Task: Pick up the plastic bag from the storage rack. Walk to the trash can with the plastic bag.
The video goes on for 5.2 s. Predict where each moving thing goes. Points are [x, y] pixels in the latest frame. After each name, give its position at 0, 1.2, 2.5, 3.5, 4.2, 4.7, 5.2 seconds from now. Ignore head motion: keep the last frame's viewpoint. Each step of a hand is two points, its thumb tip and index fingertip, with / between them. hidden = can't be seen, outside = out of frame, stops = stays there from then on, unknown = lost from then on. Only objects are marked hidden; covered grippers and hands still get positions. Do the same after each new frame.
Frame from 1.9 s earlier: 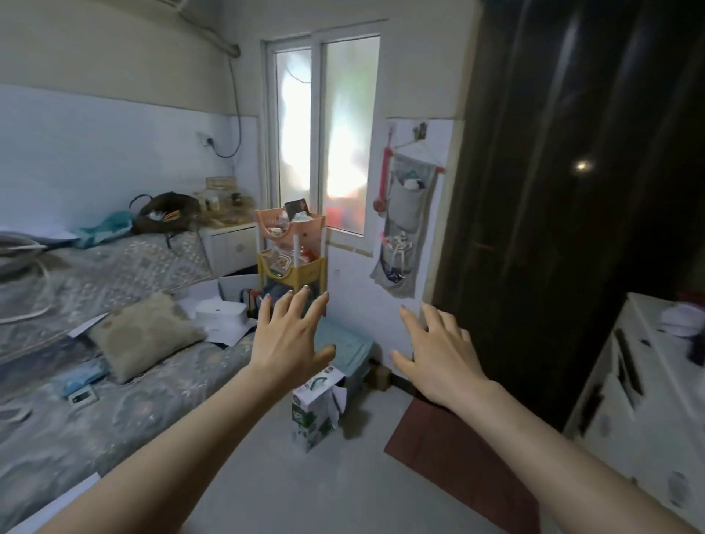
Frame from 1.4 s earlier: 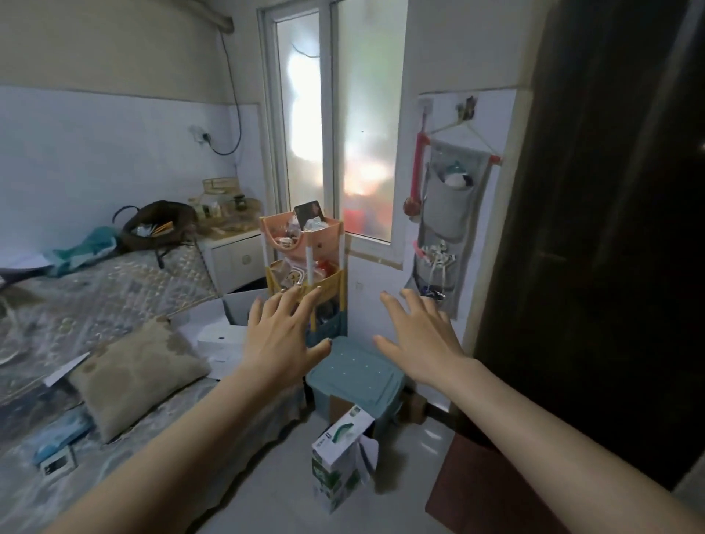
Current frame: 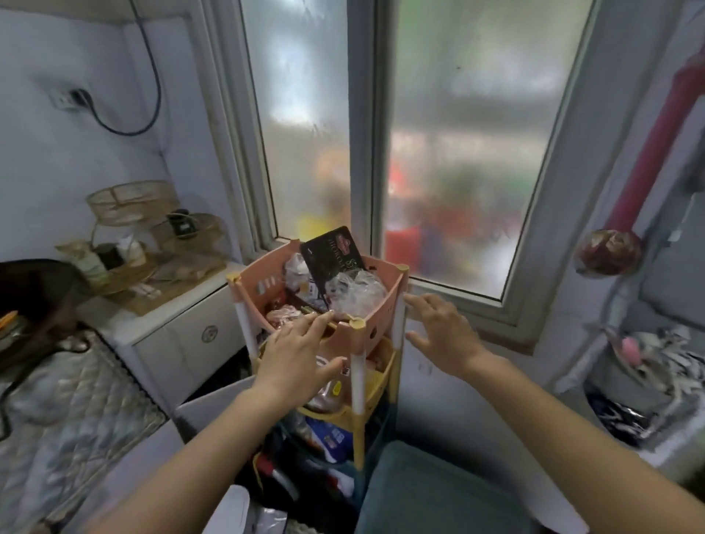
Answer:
clear plastic bag: [356, 293] [362, 263] hidden hidden hidden hidden hidden
left hand: [345, 353]/[331, 305] [362, 260]/[359, 243] unknown
right hand: [403, 331]/[404, 291] [364, 236]/[366, 226] unknown

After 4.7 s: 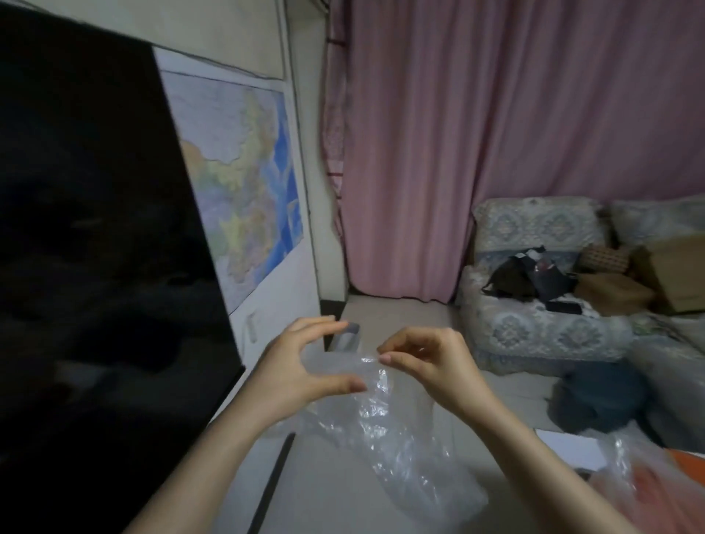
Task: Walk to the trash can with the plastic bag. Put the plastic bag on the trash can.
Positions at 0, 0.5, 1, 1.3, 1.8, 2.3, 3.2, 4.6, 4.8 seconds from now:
clear plastic bag: [386, 429] [389, 269] [395, 232] [383, 225] [368, 204] [349, 216] [340, 228] [340, 222] [336, 232]
left hand: [367, 389]/[356, 325] [380, 248]/[369, 250] [380, 221]/[373, 224] [380, 203]/[371, 200] [359, 188]/[359, 189] [328, 207]/[328, 211] [332, 223]/[329, 224] [324, 220]/[325, 219] [322, 228]/[321, 230]
right hand: [377, 357]/[381, 355] [400, 257]/[407, 242] [413, 210]/[415, 209] [392, 201]/[393, 200] [376, 191]/[370, 188] [349, 207]/[347, 205] [334, 217]/[327, 212] [338, 218]/[322, 219] [332, 230]/[328, 230]

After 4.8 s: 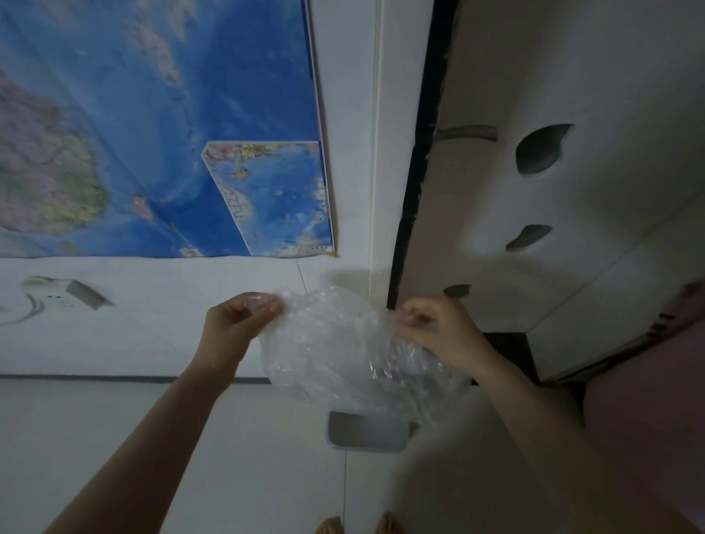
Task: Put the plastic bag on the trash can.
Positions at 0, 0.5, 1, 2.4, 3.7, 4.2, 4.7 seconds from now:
clear plastic bag: [352, 358] [349, 388] [359, 384] [350, 409] [359, 420] [359, 428] [362, 426]
left hand: [281, 307]/[283, 306] [299, 363]/[279, 323] [351, 348]/[347, 342] [310, 390]/[306, 375] [339, 419]/[330, 404] [356, 448]/[342, 412] [350, 428]/[331, 394]
right hand: [392, 335]/[391, 319] [382, 336]/[385, 328] [382, 334]/[399, 297] [385, 395]/[396, 382] [375, 418]/[387, 405] [372, 429]/[383, 413] [386, 427]/[398, 412]

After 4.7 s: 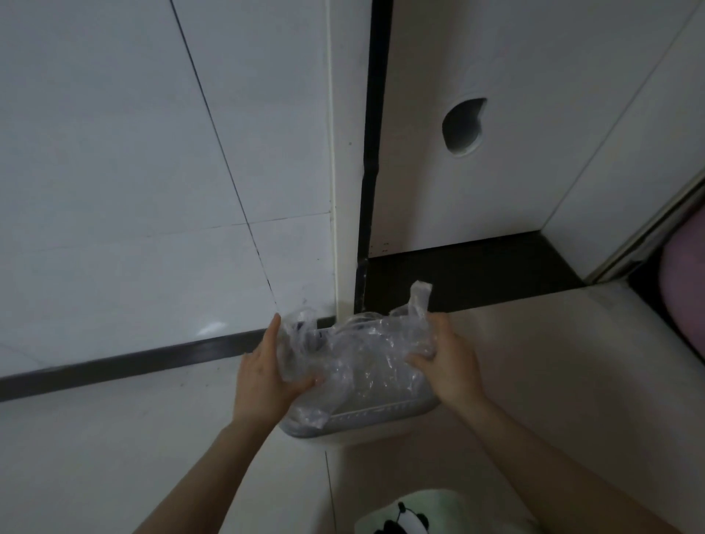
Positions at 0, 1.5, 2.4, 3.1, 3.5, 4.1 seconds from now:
clear plastic bag: [352, 363] [354, 372] [355, 373] [350, 353] [355, 361] [369, 354]
left hand: [326, 374]/[275, 314] [250, 394]/[236, 376] [299, 359]/[287, 338] [266, 316]/[259, 328] [274, 348]/[270, 358] [342, 346]/[342, 322]
right hand: [404, 354]/[420, 317] [449, 347]/[453, 330] [398, 339]/[398, 318] [417, 298]/[420, 308] [426, 328]/[415, 328] [441, 358]/[441, 338]

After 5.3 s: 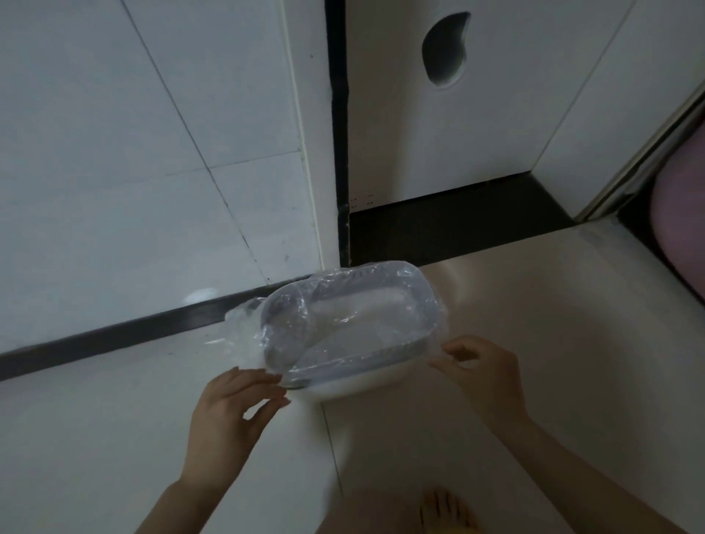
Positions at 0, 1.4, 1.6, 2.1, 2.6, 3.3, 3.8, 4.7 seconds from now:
clear plastic bag: [344, 322] [331, 330] [343, 325] [348, 320] [350, 319] [353, 321] [351, 318] [336, 319]
left hand: [291, 394]/[286, 399] [289, 365]/[259, 285] [317, 383]/[304, 271] [307, 390]/[275, 273] [302, 390]/[266, 284] [307, 386]/[275, 271] [311, 384]/[284, 275] [318, 326]/[302, 268]
right hand: [428, 361]/[442, 356] [386, 365]/[369, 268] [407, 366]/[360, 259] [407, 361]/[400, 248] [421, 360]/[410, 269] [428, 345]/[425, 251] [417, 348]/[420, 252] [351, 342]/[350, 248]

